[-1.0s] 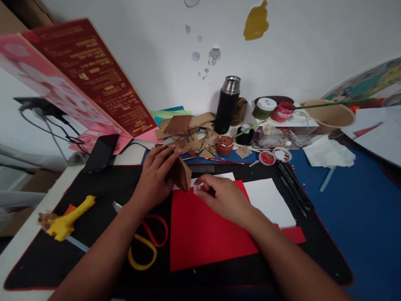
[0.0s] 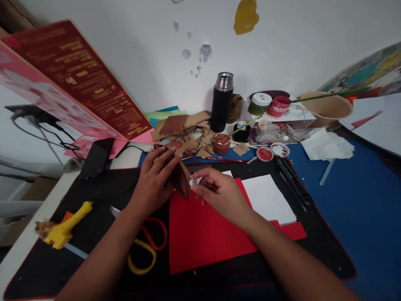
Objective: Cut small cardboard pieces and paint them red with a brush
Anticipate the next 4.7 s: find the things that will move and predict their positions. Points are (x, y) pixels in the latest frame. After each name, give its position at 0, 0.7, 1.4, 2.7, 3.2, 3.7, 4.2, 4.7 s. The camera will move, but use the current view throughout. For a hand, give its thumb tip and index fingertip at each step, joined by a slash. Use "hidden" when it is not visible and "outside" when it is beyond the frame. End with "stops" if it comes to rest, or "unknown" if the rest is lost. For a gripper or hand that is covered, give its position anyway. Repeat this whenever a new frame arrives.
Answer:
brown painted cardboard boat: (181, 179) (181, 181) (182, 181) (176, 176) (137, 156) (144, 151) (130, 154) (130, 154)
left hand: (169, 175)/(184, 154) (173, 176)/(188, 156) (175, 176)/(188, 157) (165, 172)/(177, 151) (132, 165)/(129, 146) (149, 158)/(143, 140) (192, 188)/(198, 179) (191, 190)/(196, 190)
right hand: (191, 186)/(191, 180) (189, 188)/(189, 181) (189, 188)/(189, 182) (192, 184)/(191, 179) (195, 179)/(194, 177) (195, 178)/(195, 176) (192, 182)/(195, 187) (200, 170)/(200, 177)

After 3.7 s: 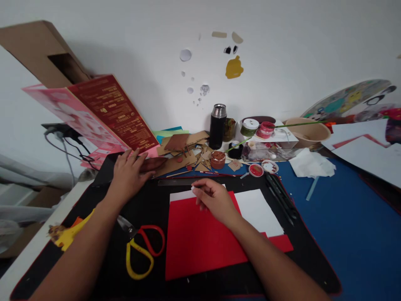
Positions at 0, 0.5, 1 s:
brown painted cardboard boat: (150, 164) (139, 166) (139, 166)
small white paper eye cutout: (193, 189) (186, 196) (189, 199)
left hand: (154, 170)/(150, 155) (189, 197)/(194, 189) (188, 200)/(193, 200)
right hand: (192, 188)/(192, 187) (189, 191)/(192, 197) (196, 181)/(197, 188)

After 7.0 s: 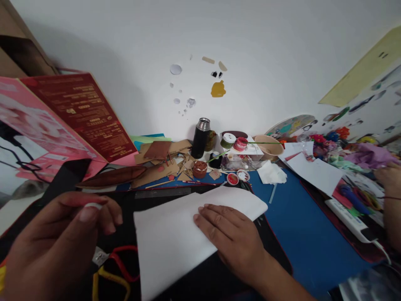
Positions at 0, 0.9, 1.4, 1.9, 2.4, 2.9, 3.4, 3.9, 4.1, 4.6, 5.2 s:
small white paper eye cutout: hidden (187, 224) (188, 222) (188, 220) (186, 216) (192, 208) (198, 197) (199, 198) (199, 198) (199, 196) (202, 198)
large white paper sheet: (187, 234) (194, 237) (197, 233) (194, 240) stops
red pencil: hidden (200, 184) (200, 184) (200, 184) (200, 184) (200, 184) (200, 184) (191, 182) (190, 182) (198, 180) (218, 194)
right hand: (209, 233)/(194, 219) (195, 264)/(185, 249) (191, 278)/(186, 260) (203, 191)/(201, 195) (203, 190)/(199, 193) (210, 183)/(206, 186) (205, 183)/(202, 186) (196, 185)/(195, 183) (196, 184)/(196, 183) (201, 184)/(202, 183) (217, 182)/(221, 189)

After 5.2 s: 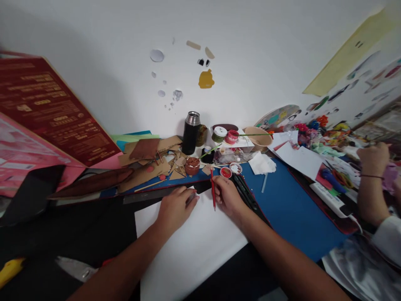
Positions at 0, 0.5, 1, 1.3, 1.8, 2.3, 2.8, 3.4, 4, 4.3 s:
left hand: (195, 196)/(196, 193) (189, 192)/(192, 190) (190, 191)/(191, 187) (203, 200)/(203, 197) (200, 202)/(202, 206) (184, 185)/(186, 185) (187, 191)/(189, 192) (189, 192)/(192, 189) stops
right hand: (211, 177)/(215, 184) (214, 176)/(219, 186) (219, 178)/(218, 183) (215, 180)/(216, 186) (210, 188)/(207, 191) (219, 178)/(215, 187) (217, 179)/(212, 186) stops

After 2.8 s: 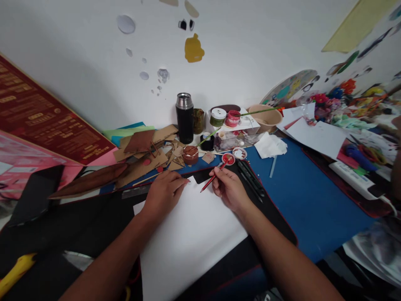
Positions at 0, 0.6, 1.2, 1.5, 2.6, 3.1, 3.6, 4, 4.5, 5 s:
red pencil: (212, 178) (212, 178) (212, 178) (211, 177) (208, 168) (209, 170) stops
right hand: (215, 167)/(211, 175) (214, 168)/(210, 176) (213, 168)/(210, 176) (213, 167)/(210, 175) (210, 159)/(206, 168) (206, 163)/(205, 174) (204, 166)/(202, 175) (204, 168)/(202, 179) (205, 168)/(203, 178) (205, 169)/(204, 181)

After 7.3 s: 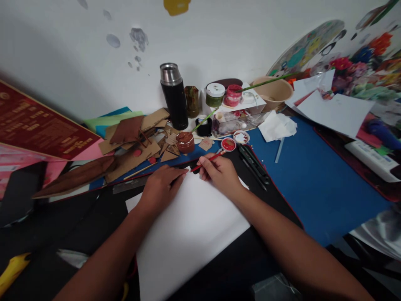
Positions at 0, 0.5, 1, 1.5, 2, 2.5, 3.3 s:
red pencil: (207, 161) (208, 160) (205, 159) (202, 157) (197, 153) (192, 149) (181, 147)
right hand: (200, 157)/(199, 167) (201, 155)/(200, 164) (200, 153)/(200, 164) (197, 149)/(198, 160) (189, 147)/(195, 157) (182, 147)/(189, 158) (171, 150)/(183, 160)

